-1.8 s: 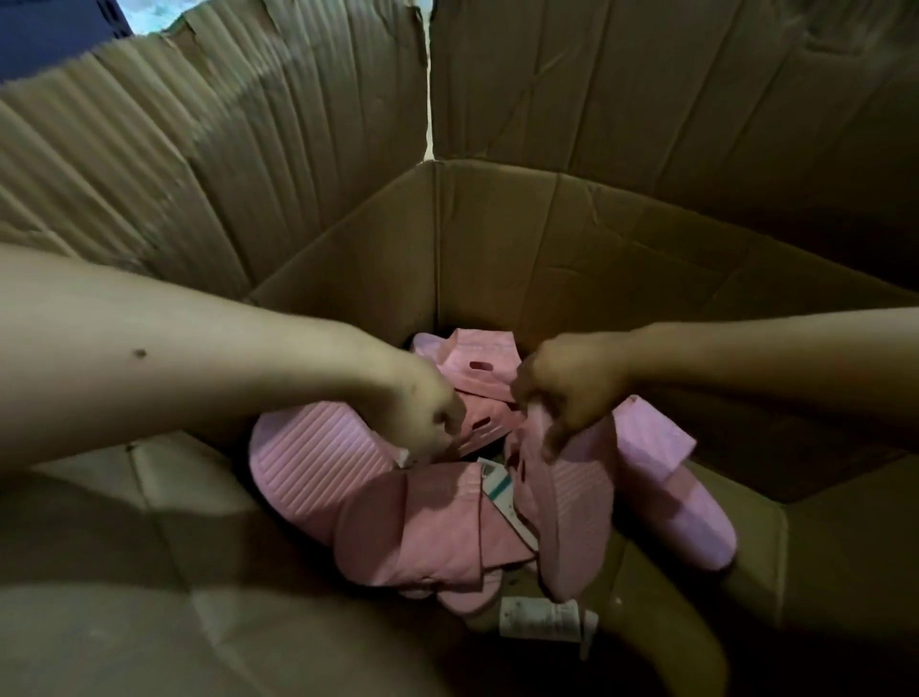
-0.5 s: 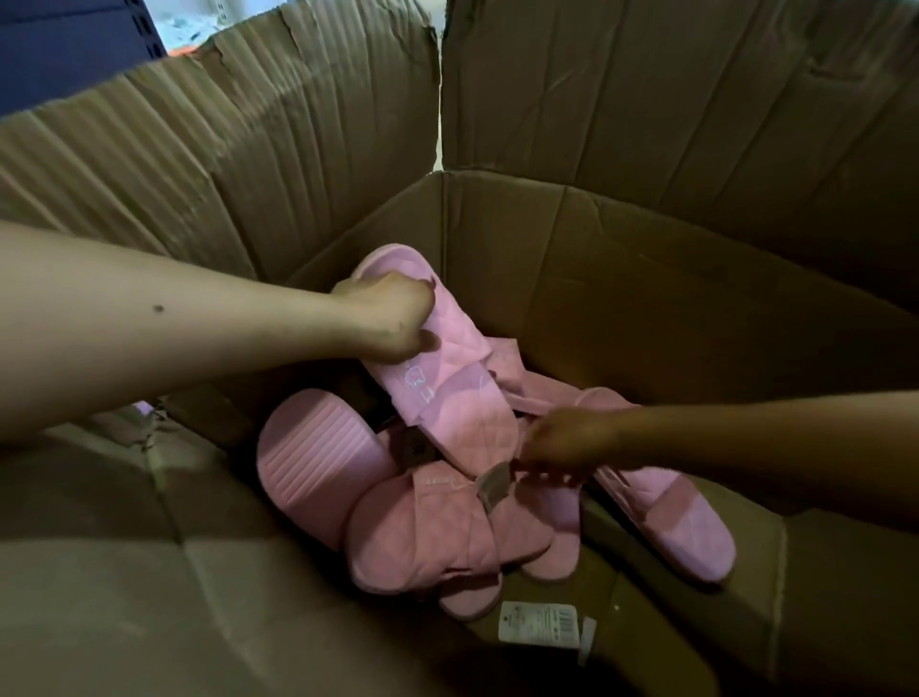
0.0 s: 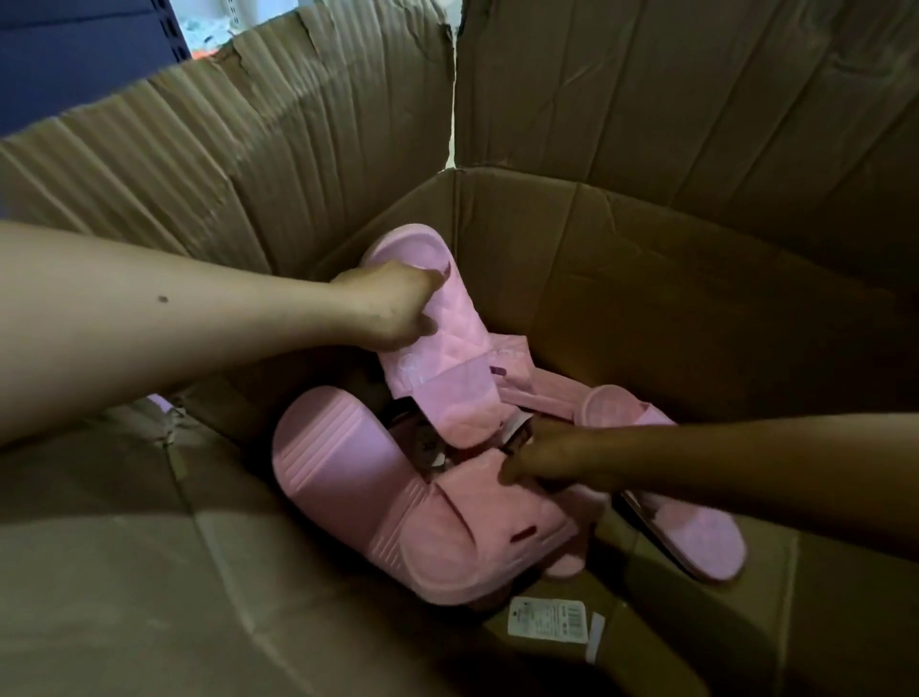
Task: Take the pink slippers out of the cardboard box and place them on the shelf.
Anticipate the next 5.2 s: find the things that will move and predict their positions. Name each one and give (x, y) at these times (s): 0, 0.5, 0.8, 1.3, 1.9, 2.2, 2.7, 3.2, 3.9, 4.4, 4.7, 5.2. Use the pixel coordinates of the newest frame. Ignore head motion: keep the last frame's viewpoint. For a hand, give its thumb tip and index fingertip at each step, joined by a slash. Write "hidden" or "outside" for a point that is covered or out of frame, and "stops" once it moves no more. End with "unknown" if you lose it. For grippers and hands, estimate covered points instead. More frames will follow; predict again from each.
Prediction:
pink quilted slipper: (438, 338) (405, 363) (397, 361) (415, 350) hidden hidden hidden hidden hidden hidden hidden outside
pink quilted slipper: (495, 529) (531, 423) (573, 350) (521, 305) outside hidden hidden hidden outside outside outside outside
left hand: (436, 315)/(435, 265) (424, 296)/(446, 275) (412, 294)/(424, 285) (440, 271)/(426, 274) outside unknown
right hand: (493, 476)/(492, 445) (515, 389)/(506, 344) (552, 304)/(550, 279) (496, 308)/(514, 230) (497, 61)/outside unknown

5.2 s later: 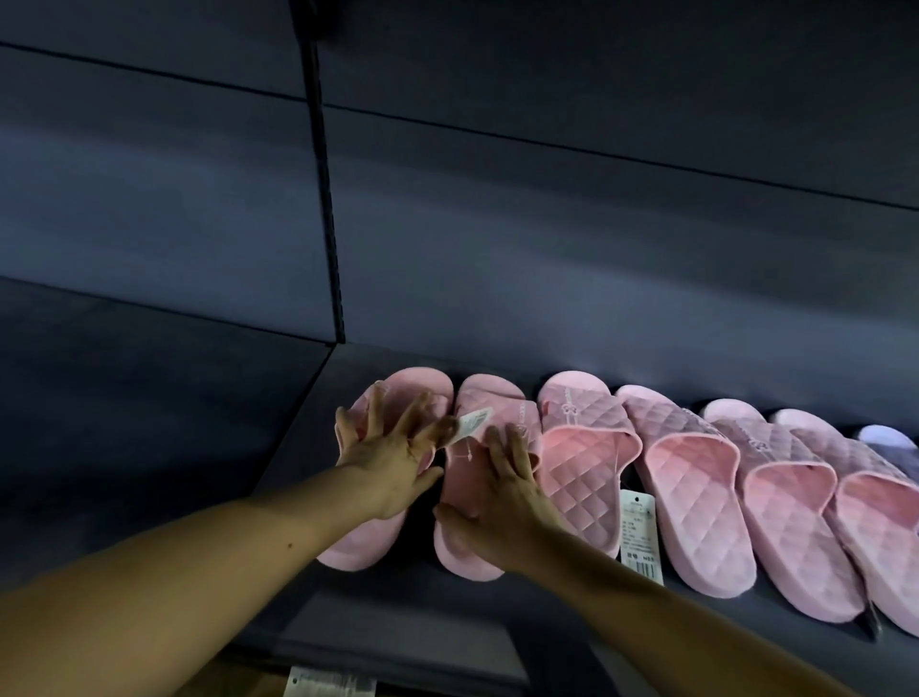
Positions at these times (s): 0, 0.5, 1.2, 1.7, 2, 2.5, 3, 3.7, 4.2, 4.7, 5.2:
pink quilted slipper: (385, 467) (396, 444) (387, 461) stops
pink quilted slipper: (485, 474) (490, 450) (484, 465) stops
left hand: (442, 463)/(452, 413) (456, 435)/(452, 382) outside unknown
right hand: (440, 499)/(473, 416) (440, 469)/(470, 399) outside unknown

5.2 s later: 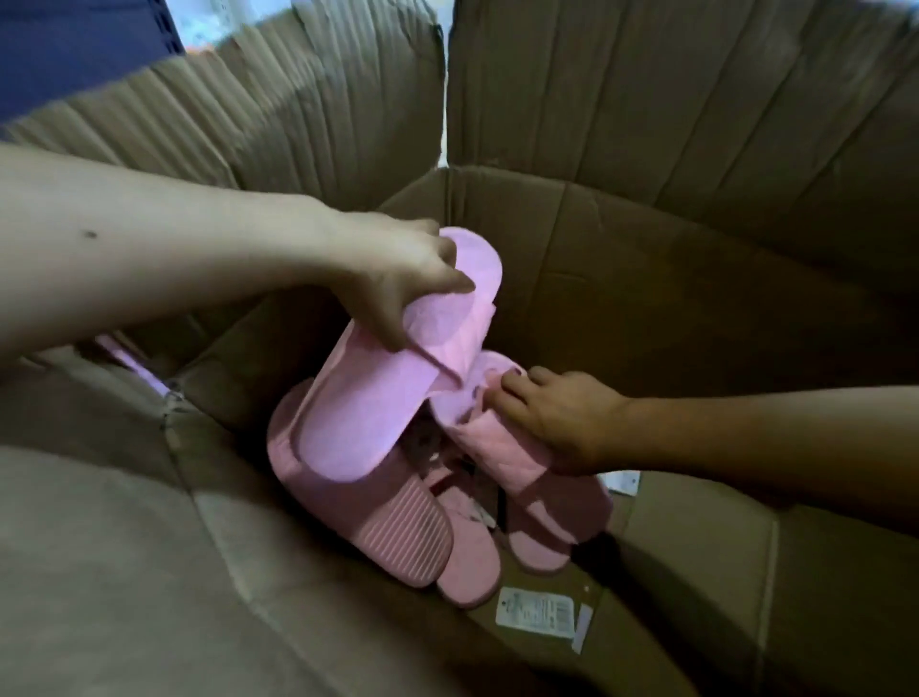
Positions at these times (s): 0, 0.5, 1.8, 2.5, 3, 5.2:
pink quilted slipper: (402, 356) (400, 191) outside hidden hidden hidden
pink quilted slipper: (517, 446) (533, 279) hidden hidden hidden hidden
left hand: (403, 334)/(473, 278) (404, 70)/(465, 7) unknown
right hand: (533, 447)/(479, 373) (509, 259)/(529, 148) outside unknown

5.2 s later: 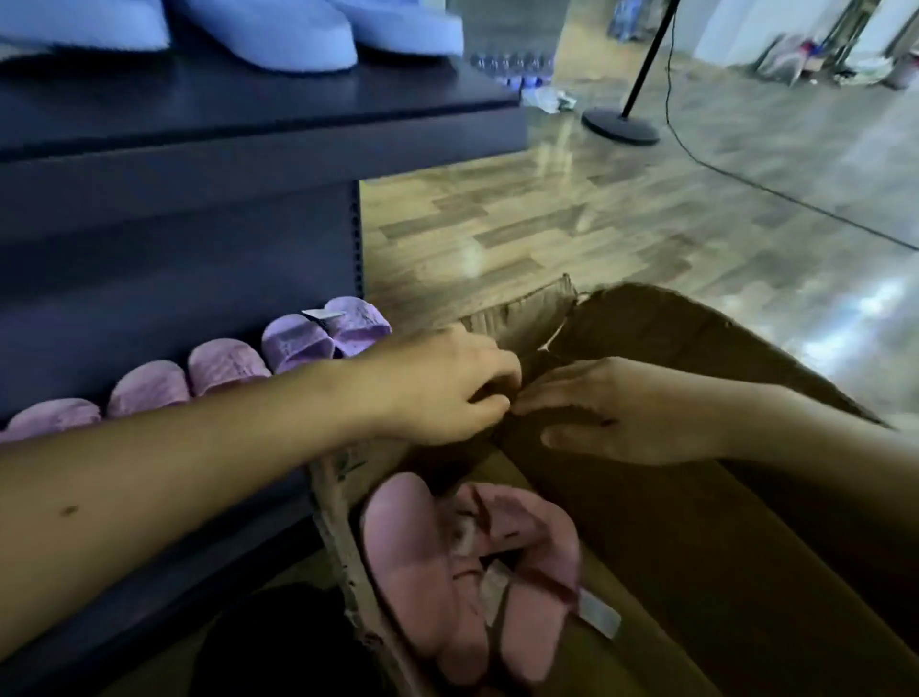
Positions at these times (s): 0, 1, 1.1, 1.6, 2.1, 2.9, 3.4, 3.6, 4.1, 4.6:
pink quilted slipper: (495, 520) (495, 517) (503, 508) (577, 554) (626, 535) (561, 423) (566, 370) (569, 366) (544, 402) (535, 419)
pink quilted slipper: (409, 560) (409, 560) (409, 560) (464, 582) (609, 623) (609, 623) (609, 623) (513, 484) (604, 561) (690, 525)
left hand: (526, 379)/(531, 365) (487, 478)/(487, 459) (475, 485)/(475, 463) (481, 520)/(477, 496) (525, 565)/(535, 472) (561, 467)/(557, 395) (591, 432)/(549, 360) (582, 422)/(548, 353) (561, 398)/(542, 358) (557, 408)/(549, 387)
right hand: (535, 443)/(507, 422) (483, 525)/(522, 483) (495, 525)/(521, 472) (589, 563)/(550, 481) (643, 563)/(621, 473) (570, 511)/(592, 416) (518, 522)/(543, 489) (509, 495)/(524, 478) (617, 612)/(621, 600) (657, 540)/(671, 533)

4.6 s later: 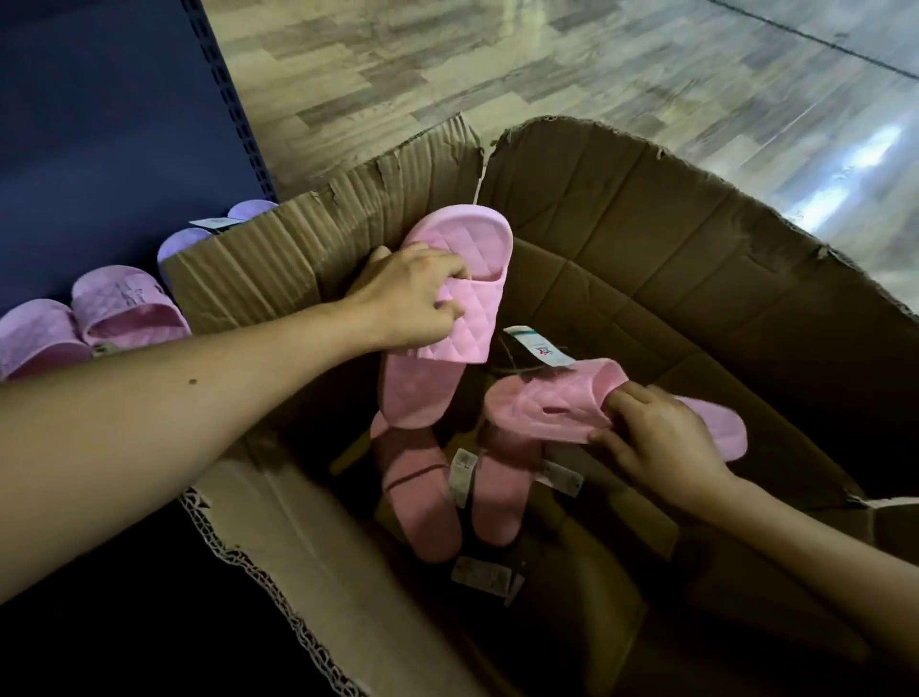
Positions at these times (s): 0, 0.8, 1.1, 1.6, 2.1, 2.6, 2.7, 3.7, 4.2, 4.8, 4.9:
pink quilted slipper: (445, 313) (466, 328) (475, 338) (443, 295) outside outside outside outside outside outside outside
pink quilted slipper: (610, 410) (593, 337) (610, 342) (610, 295) (112, 267) outside outside outside outside outside outside
left hand: (466, 298)/(463, 275) (496, 365)/(467, 256) (494, 337)/(464, 237) (493, 245)/(469, 98) unknown
right hand: (589, 426)/(604, 417) (561, 342)/(567, 348) (540, 366)/(541, 349) (528, 250)/(537, 287) (74, 242)/(180, 278) outside outside outside outside outside outside

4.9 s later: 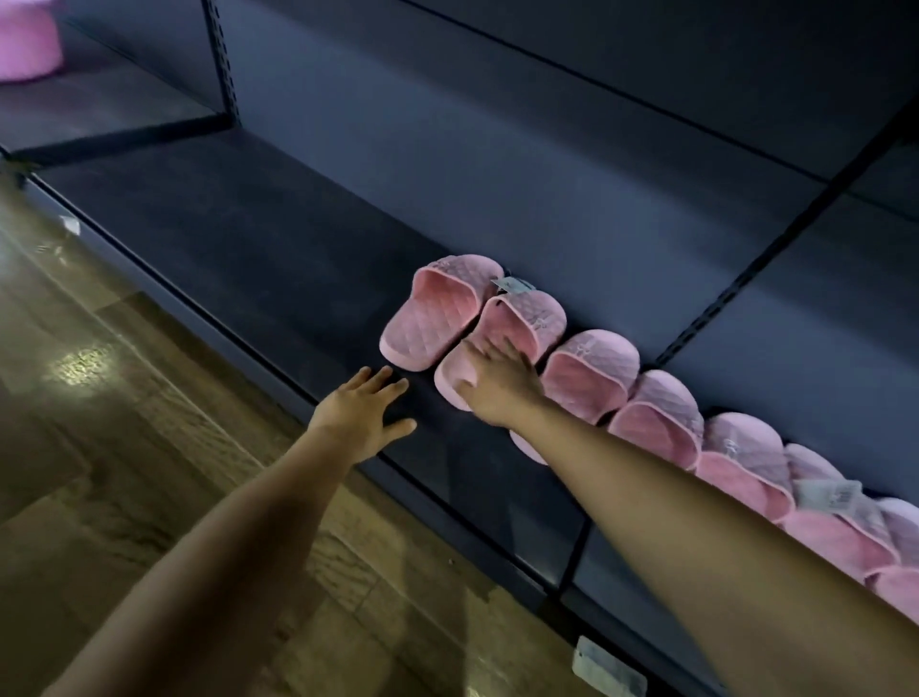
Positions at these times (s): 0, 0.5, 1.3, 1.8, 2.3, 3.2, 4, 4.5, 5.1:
left hand: (415, 420)/(408, 374) (603, 454)/(618, 403) unknown
right hand: (457, 375)/(467, 332) (675, 480)/(659, 409) unknown

